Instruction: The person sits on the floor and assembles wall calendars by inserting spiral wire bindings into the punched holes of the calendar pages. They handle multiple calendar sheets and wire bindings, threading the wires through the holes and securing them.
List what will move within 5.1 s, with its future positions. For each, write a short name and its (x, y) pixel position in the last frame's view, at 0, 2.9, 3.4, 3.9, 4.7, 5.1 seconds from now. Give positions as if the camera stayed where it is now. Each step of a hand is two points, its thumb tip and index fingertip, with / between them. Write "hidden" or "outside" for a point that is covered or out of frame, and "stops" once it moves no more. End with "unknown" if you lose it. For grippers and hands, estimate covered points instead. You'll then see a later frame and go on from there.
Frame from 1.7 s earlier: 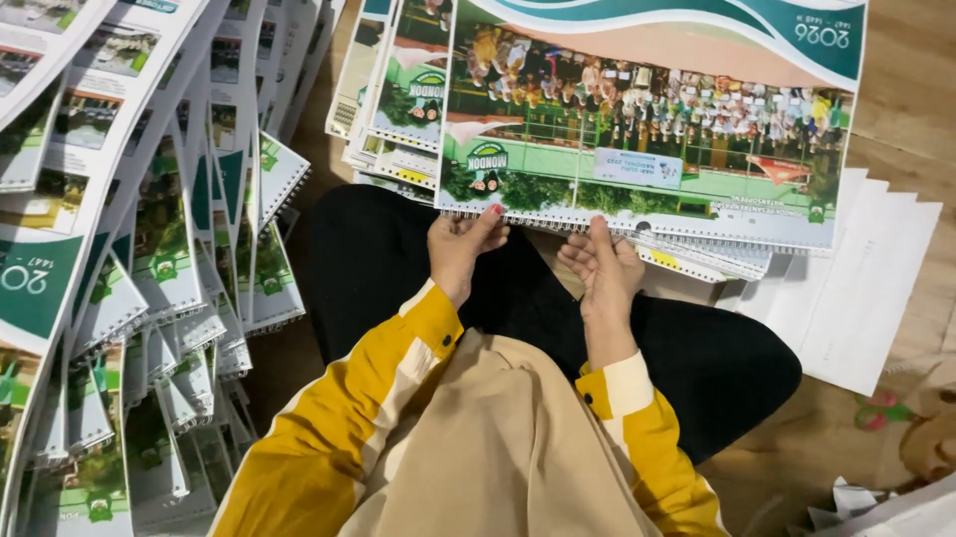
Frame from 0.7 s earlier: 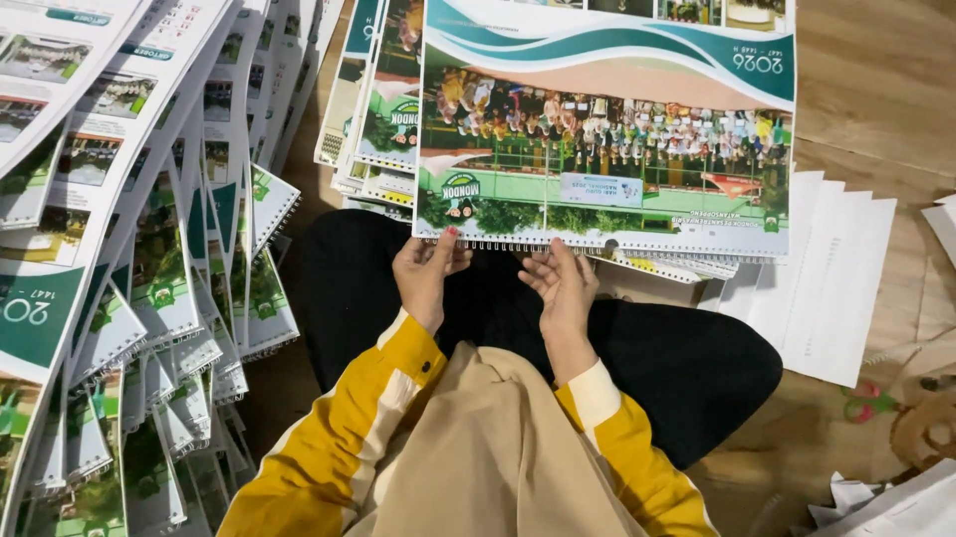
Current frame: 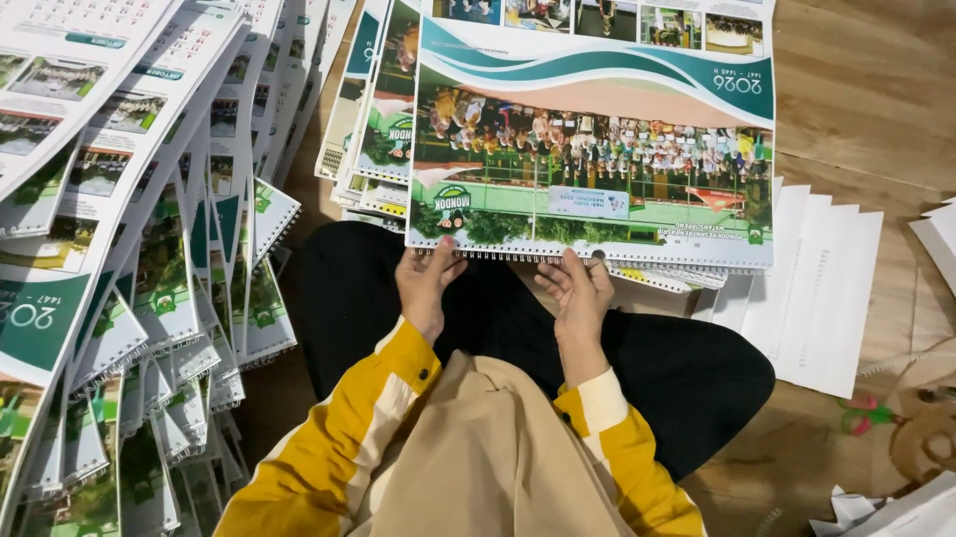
wire-bound 2026 wall calendar: (595, 127) hidden outside stops
right hand: (567, 252)/(574, 268) (730, 205)/(735, 205) (720, 208)/(723, 207) (774, 169)/(769, 189) (729, 212)/(742, 202) (773, 168)/(765, 179)

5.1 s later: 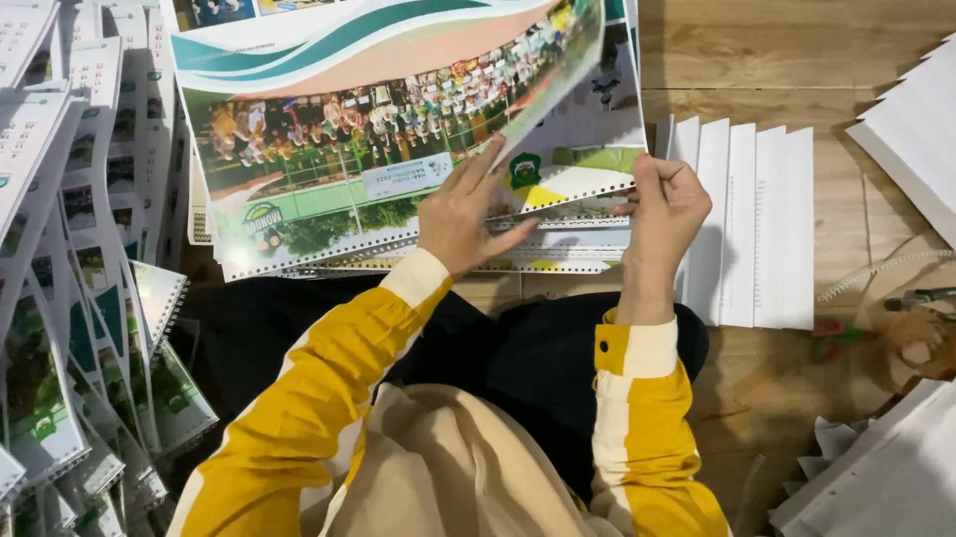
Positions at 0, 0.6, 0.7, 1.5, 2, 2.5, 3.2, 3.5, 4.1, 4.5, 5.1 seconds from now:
hole-punched 2026 calendar sheets: (403, 127) (407, 120) (408, 121) (429, 133) (430, 133) (430, 127) (436, 129) stops
left hand: (535, 219)/(510, 169) (392, 130)/(356, 103) (404, 134)/(403, 132) (544, 219)/(551, 190) (541, 217)/(547, 183) (517, 167)/(526, 160) (532, 171)/(540, 183) (540, 186)/(571, 172) (565, 211)/(573, 195) (572, 217)/(575, 193) (554, 186)/(565, 174)
right hand: (642, 158)/(637, 170) (619, 200)/(619, 198) (621, 198)/(617, 199) (653, 185)/(642, 164) (635, 206)/(647, 170) (626, 186)/(642, 168) (642, 207)/(649, 171) (630, 208)/(647, 175) (625, 214)/(642, 179) stops

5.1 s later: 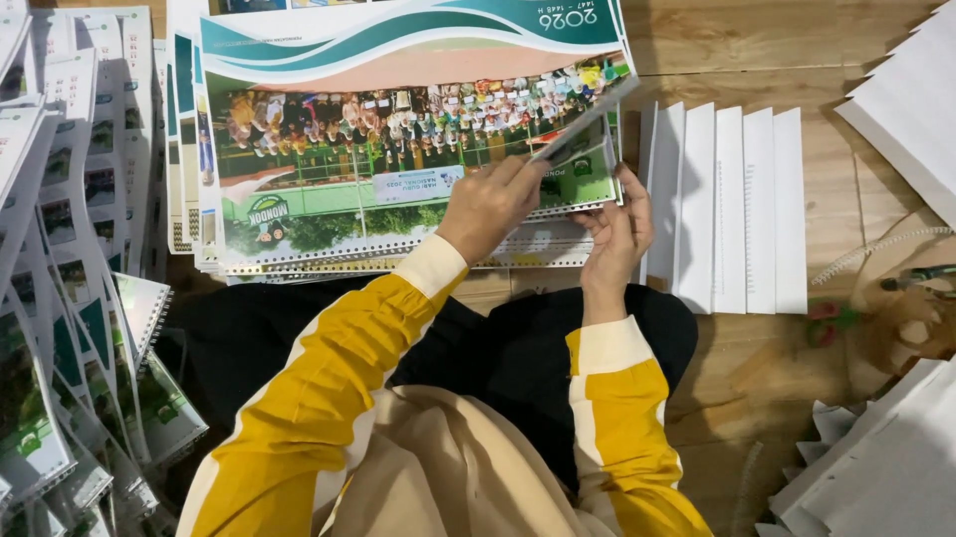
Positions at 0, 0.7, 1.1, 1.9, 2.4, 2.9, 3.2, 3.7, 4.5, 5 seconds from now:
hole-punched 2026 calendar sheets: (415, 127) (406, 125) (409, 128) (414, 129) (414, 129) (403, 109) (370, 101) (437, 242) (420, 208) (488, 3)
left hand: (534, 181)/(545, 168) (372, 101)/(381, 81) (518, 168)/(532, 153) (551, 212)/(557, 182) (558, 209)/(559, 180) outside (428, 98)/(468, 52) (407, 313)/(378, 245) (232, 218)/(228, 217) unknown
right hand: (612, 206)/(623, 175) (606, 197)/(616, 172) (609, 204)/(623, 170) (607, 204)/(621, 172) (605, 193)/(617, 178) (600, 192)/(606, 171) (620, 205)/(634, 183) (642, 269)/(631, 249) (607, 186)/(618, 169) outside

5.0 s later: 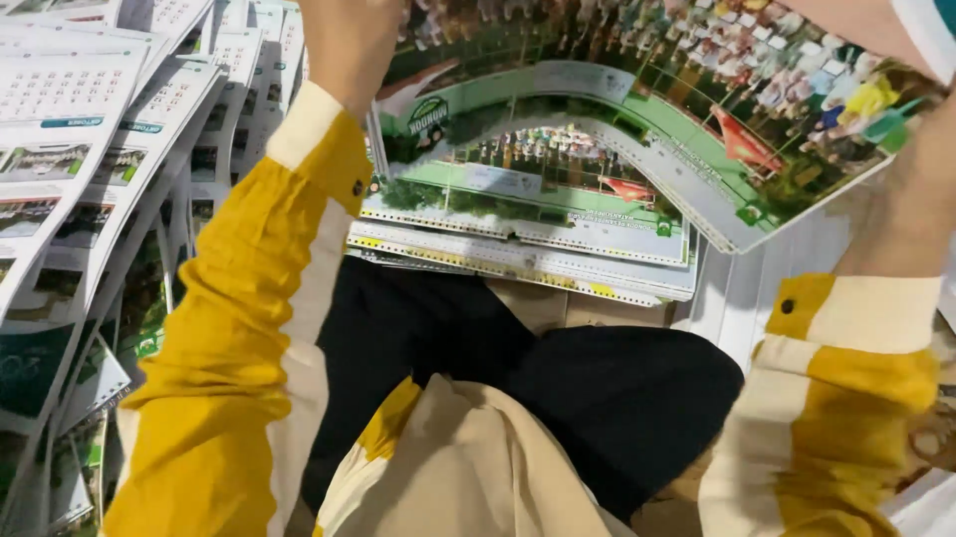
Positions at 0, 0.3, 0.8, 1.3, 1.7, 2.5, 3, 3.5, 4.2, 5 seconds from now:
hole-punched 2026 calendar sheets: (642, 82) (596, 86) (585, 117) (520, 202) (527, 204) (516, 207) (521, 211) (517, 205) (567, 150) (601, 160)
right hand: (951, 52)/(930, 75) (776, 141)/(818, 148) (781, 147)/(807, 129) (682, 224)/(694, 217) (698, 281)/(711, 270) (661, 324)/(696, 297) (662, 321)/(701, 294) (718, 280)/(704, 275) (718, 155)/(721, 142) (810, 162)/(840, 161)

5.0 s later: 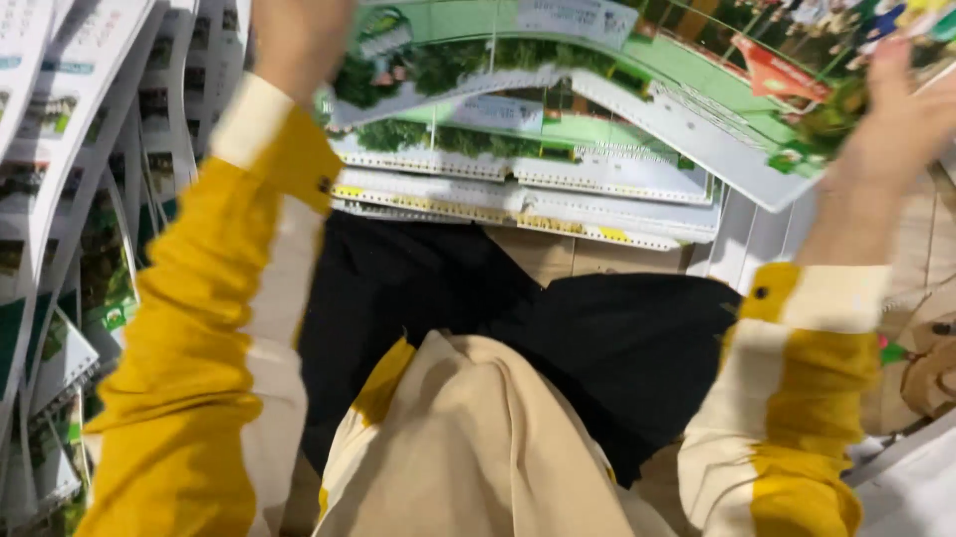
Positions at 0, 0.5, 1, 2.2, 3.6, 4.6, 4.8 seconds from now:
hole-punched 2026 calendar sheets: (612, 60) (517, 121) (515, 105) (548, 106) (518, 134) stops
white spiral wire binding: hidden hidden hidden hidden (665, 291) (620, 306) (647, 286)
right hand: (886, 43)/(927, 40) (699, 124)/(724, 98) (755, 176)/(760, 164) (697, 242)/(713, 224) (677, 310)/(680, 274) (699, 290)/(694, 276) (724, 269)/(716, 263)

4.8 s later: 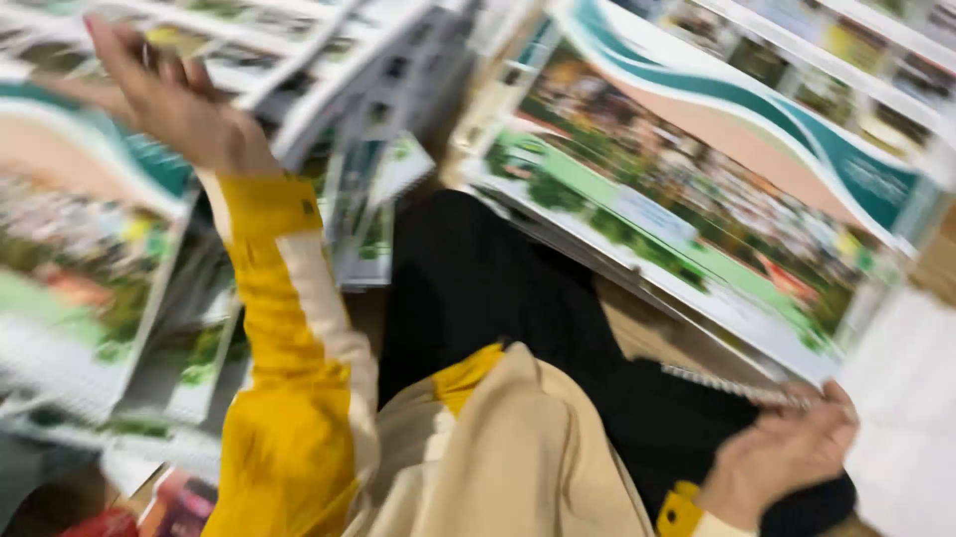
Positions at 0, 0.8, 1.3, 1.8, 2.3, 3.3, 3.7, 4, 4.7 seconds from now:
hole-punched 2026 calendar sheets: (710, 172) (710, 172) (710, 172) (710, 172) (707, 203) (699, 205) (702, 205) (710, 202) (713, 199)
white spiral wire binding: (739, 389) (690, 363) (691, 358) (710, 355) (714, 342) (708, 334) stops
left hand: (122, 56)/(46, 79) (636, 334)/(633, 317) (654, 333)/(654, 316) (661, 319)/(655, 310) (659, 306)/(652, 309) (657, 303)/(650, 307) (652, 301)/(644, 306) (664, 301)/(643, 301) (665, 297)/(634, 294)
right hand: (830, 401)/(821, 396) (700, 364)/(695, 348) (715, 386)/(730, 390) (754, 374)/(735, 361) (760, 359)/(737, 363) (758, 352)/(741, 364) (760, 365)/(754, 372) (755, 364)/(753, 368) (770, 364)/(755, 367)

